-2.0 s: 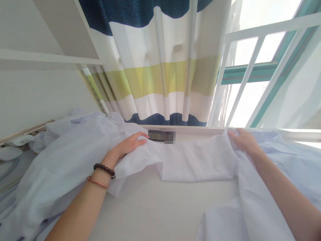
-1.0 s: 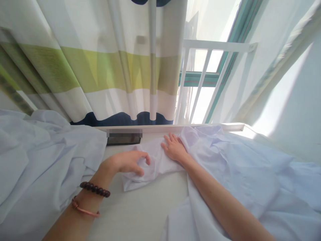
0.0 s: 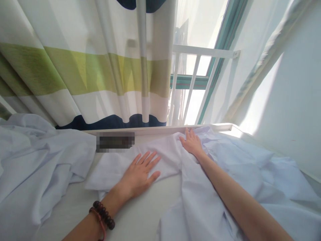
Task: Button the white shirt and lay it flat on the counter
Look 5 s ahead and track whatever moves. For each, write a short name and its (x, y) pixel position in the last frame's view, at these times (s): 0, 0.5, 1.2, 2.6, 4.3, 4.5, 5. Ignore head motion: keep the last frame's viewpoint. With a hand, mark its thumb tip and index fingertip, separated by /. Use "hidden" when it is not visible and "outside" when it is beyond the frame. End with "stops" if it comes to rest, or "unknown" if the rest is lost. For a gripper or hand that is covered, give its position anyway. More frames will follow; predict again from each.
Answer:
white button-up shirt: (218, 184) (213, 189) (195, 189) (176, 192) (171, 178) stops
left hand: (159, 172)/(160, 158) (134, 182)/(138, 171) (144, 175)/(146, 160) (155, 142)/(152, 143) unknown
right hand: (181, 137)/(188, 129) (174, 137)/(183, 133) (178, 144)/(178, 140) (180, 143)/(183, 136) (175, 129)/(174, 133) stops

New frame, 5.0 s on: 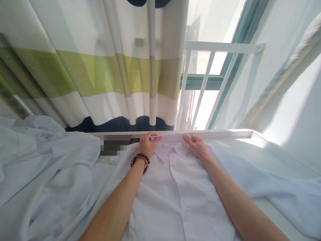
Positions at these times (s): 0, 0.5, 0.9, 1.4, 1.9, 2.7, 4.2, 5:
white button-up shirt: (178, 193) (179, 193) (179, 194) (179, 193) (179, 193) (177, 180) (190, 188) (188, 194)
left hand: (159, 136)/(157, 133) (168, 145)/(172, 143) (171, 150)/(172, 148) (163, 139)/(166, 139) (157, 139)/(153, 135) (155, 126)/(155, 127) (178, 153)/(170, 144) (172, 153)/(169, 144)
right hand: (183, 136)/(182, 140) (185, 135)/(183, 134) (179, 145)/(177, 144) (179, 140)/(180, 138) (185, 141)/(182, 138) (184, 126)/(183, 125) (191, 147)/(193, 135) (189, 161)/(188, 151)

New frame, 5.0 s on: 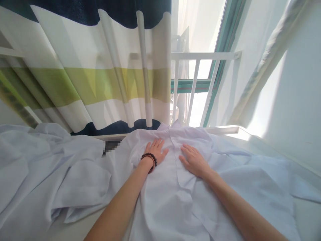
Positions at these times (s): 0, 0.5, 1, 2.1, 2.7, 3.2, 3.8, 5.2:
left hand: (166, 150)/(164, 143) (168, 155)/(170, 148) (168, 156)/(170, 148) (176, 151)/(173, 155) (170, 153)/(171, 146) (172, 154)/(173, 148) (173, 155)/(172, 147) (177, 161)/(172, 151)
right hand: (180, 155)/(180, 147) (172, 160)/(176, 162) (179, 169)/(181, 170) (182, 168)/(185, 171) (181, 170)/(183, 173) (181, 167)/(181, 168) (183, 168)/(183, 171) (182, 185)/(188, 189)

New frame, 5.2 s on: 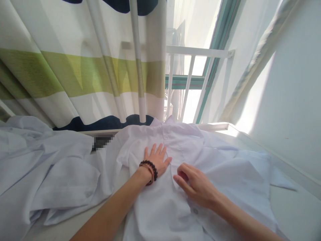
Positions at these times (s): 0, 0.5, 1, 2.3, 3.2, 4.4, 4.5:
white button-up shirt: (177, 181) (177, 180) (179, 180) (175, 178) (176, 178) (180, 174) (179, 174)
left hand: (171, 157)/(166, 147) (170, 153)/(166, 143) (168, 164)/(166, 154) (171, 150)/(166, 156) (168, 152)/(171, 147) (172, 151)/(169, 142) (172, 150)/(169, 141)
right hand: (175, 179)/(181, 183) (181, 191)/(187, 193) (189, 183)/(189, 188) (188, 195)/(180, 199) (189, 196)/(180, 199) (188, 156)/(186, 146) (188, 154)/(185, 144)

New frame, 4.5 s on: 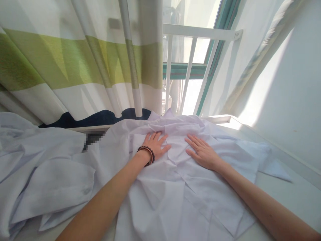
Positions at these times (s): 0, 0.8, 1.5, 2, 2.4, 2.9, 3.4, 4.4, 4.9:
white button-up shirt: (179, 170) (178, 171) (179, 171) (179, 173) (181, 170) (179, 156) (177, 154) (175, 157) (176, 160)
left hand: (170, 145)/(167, 136) (164, 154)/(165, 143) (164, 154)/(167, 146) (172, 160)/(174, 151) (172, 156)/(174, 147) (170, 142)/(172, 136) unknown
right hand: (188, 150)/(185, 139) (177, 172)/(173, 163) (180, 180)/(180, 178) (187, 199)/(192, 202) (191, 170)/(188, 159) (186, 149)/(186, 138) (185, 146)/(185, 136) (188, 151)/(188, 141) (190, 169)/(190, 164)

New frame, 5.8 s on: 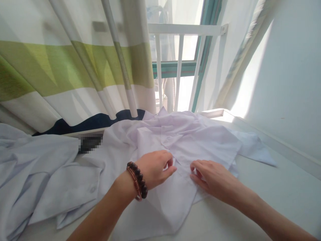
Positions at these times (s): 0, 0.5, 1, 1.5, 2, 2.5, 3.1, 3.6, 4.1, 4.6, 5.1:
white button-up shirt: (173, 154) (175, 150) (173, 153) (170, 157) (172, 158) (169, 162) (169, 160) (169, 161) (170, 165) stops
left hand: (175, 169)/(169, 169) (175, 195)/(172, 186) (131, 207)/(140, 207) (123, 198)/(128, 202) (110, 231)/(129, 229) outside/(108, 239) (115, 199)/(114, 208) outside/(123, 219) outside (134, 231)/(139, 236) outside/(169, 209)
right hand: (193, 174)/(193, 176) (201, 197)/(188, 164) (203, 181)/(195, 173) (196, 207)/(195, 214) (194, 203)/(194, 211) (188, 219)/(179, 211) (189, 193)/(187, 197) (191, 186)/(190, 189) (206, 209)/(203, 215) (206, 190)/(207, 194) (206, 186)/(217, 195)

